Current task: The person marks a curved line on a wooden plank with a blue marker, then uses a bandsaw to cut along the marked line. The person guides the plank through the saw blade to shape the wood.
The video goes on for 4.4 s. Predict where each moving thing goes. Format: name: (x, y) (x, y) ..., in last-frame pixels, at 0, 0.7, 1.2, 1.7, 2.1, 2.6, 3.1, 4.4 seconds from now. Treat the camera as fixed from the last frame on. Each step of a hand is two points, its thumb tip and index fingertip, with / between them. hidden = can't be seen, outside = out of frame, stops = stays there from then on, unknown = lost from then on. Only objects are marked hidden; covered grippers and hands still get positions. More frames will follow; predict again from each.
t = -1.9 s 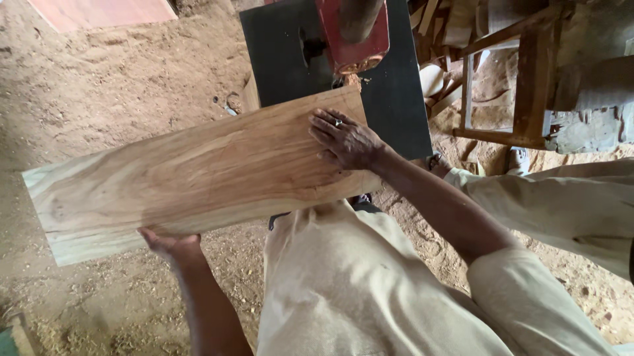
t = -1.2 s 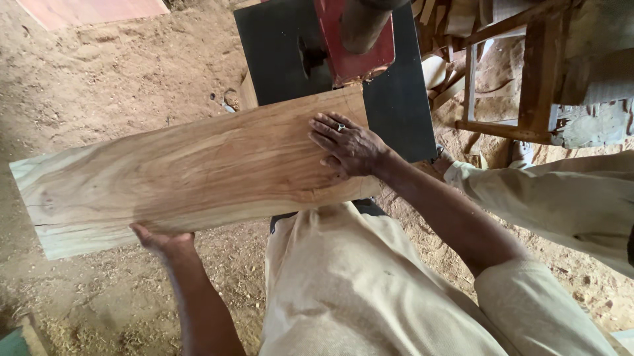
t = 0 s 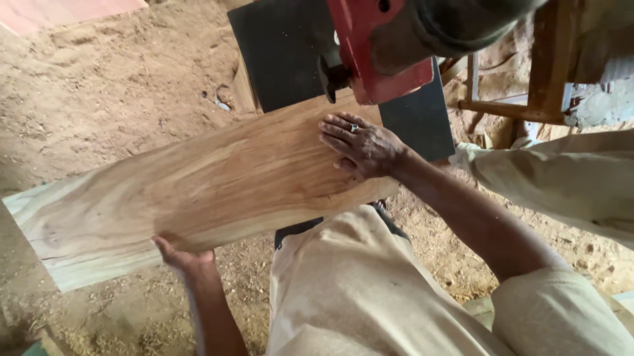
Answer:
long wooden plank: (208, 188) (210, 189) (210, 187) (221, 185) (222, 185) (221, 185) (218, 185) (215, 187)
left hand: (149, 240)/(162, 220) (147, 240)/(157, 222) (147, 241)/(159, 228) (142, 242)/(153, 228) stops

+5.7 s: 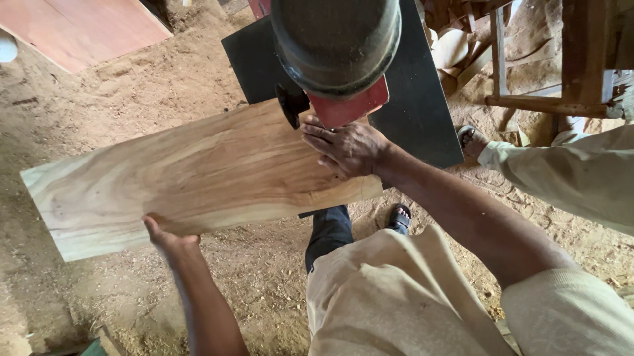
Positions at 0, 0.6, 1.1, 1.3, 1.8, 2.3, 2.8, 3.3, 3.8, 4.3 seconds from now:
long wooden plank: (206, 173) (202, 171) (197, 172) (196, 171) (196, 171) (192, 171) stops
left hand: (139, 222)/(152, 214) (131, 211)/(143, 203) (130, 207)/(136, 201) (129, 209)/(137, 203) (128, 206)/(137, 202) (124, 200)/(135, 195) (120, 197)/(133, 192) (118, 193)/(134, 184) (120, 194)/(131, 187) (98, 191)/(116, 182)
right hand: (321, 162)/(306, 134) (320, 172)/(306, 142) (317, 176)/(305, 150) (317, 177)/(306, 150) (320, 177)/(312, 154) (319, 182)/(316, 162) (321, 184)/(318, 163) (322, 185)/(324, 166) (324, 184)/(310, 155) (327, 179)/(315, 154)

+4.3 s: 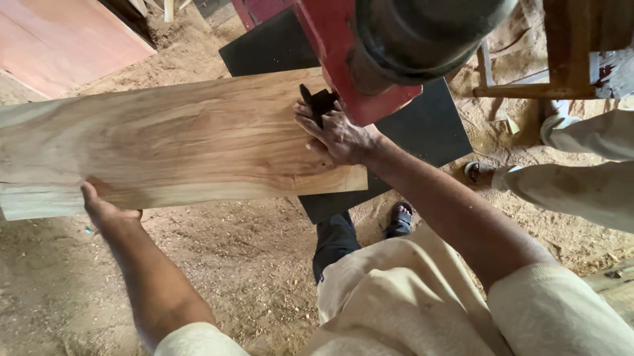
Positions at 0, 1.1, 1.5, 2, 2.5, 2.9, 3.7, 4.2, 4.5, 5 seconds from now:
left hand: (73, 177)/(93, 170) (72, 170)/(91, 168) (74, 170)/(87, 178) (71, 168)/(89, 168) (73, 173)/(89, 176) (72, 173)/(91, 175) (76, 179)/(96, 181) (79, 185)/(96, 185) (83, 191)/(98, 189) (89, 201)/(103, 198)
right hand: (314, 143)/(299, 116) (287, 142)/(285, 111) (285, 140)/(285, 110) (285, 138)/(285, 108) (286, 137)/(283, 107) stops

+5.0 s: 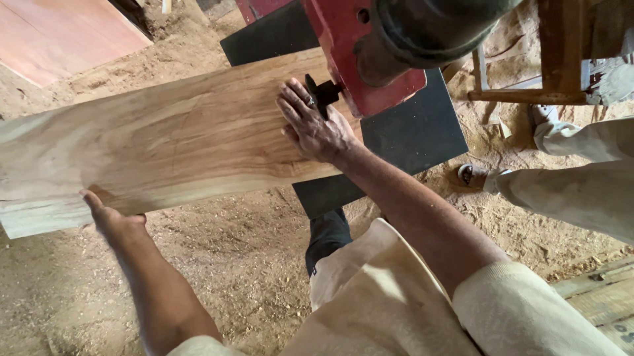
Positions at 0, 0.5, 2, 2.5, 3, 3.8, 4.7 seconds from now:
long wooden plank: (172, 142) (176, 149) (190, 163) (194, 168) (196, 170) (197, 178) (197, 177)
left hand: (78, 190)/(93, 188) (84, 203)/(95, 198) (54, 245)/(70, 220) (57, 259)/(72, 233) (69, 264)/(82, 243) (74, 271)/(88, 241) (85, 281)/(98, 263)
right hand: (286, 129)/(281, 97) (287, 130)/(279, 99) (281, 143)/(272, 111) (268, 156)/(264, 126) (271, 159)/(266, 128) (276, 155)/(269, 128) (275, 156)/(268, 126)

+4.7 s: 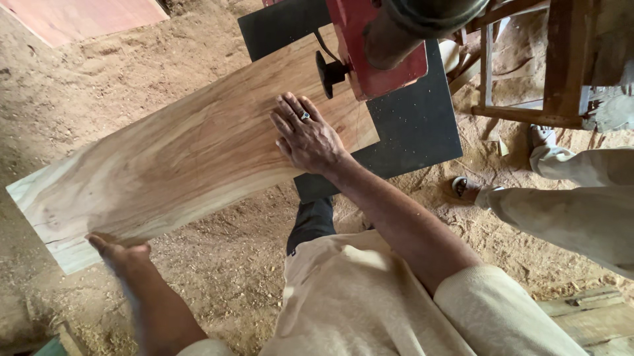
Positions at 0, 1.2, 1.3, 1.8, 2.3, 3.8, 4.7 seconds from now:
long wooden plank: (199, 153) (202, 160) (203, 161) (211, 169) (218, 174) (234, 188) (234, 193)
left hand: (77, 242)/(91, 226) (90, 257)/(103, 237) (93, 259)/(105, 238) (106, 274)/(118, 256) (121, 284)/(131, 266) (152, 310)/(163, 283) (164, 318)/(170, 295)
right hand: (277, 140)/(274, 111) (281, 143)/(276, 114) (282, 144)/(276, 114) (285, 145)/(277, 116) (287, 151)/(277, 123) (295, 149)/(295, 125) (301, 142)/(296, 115)

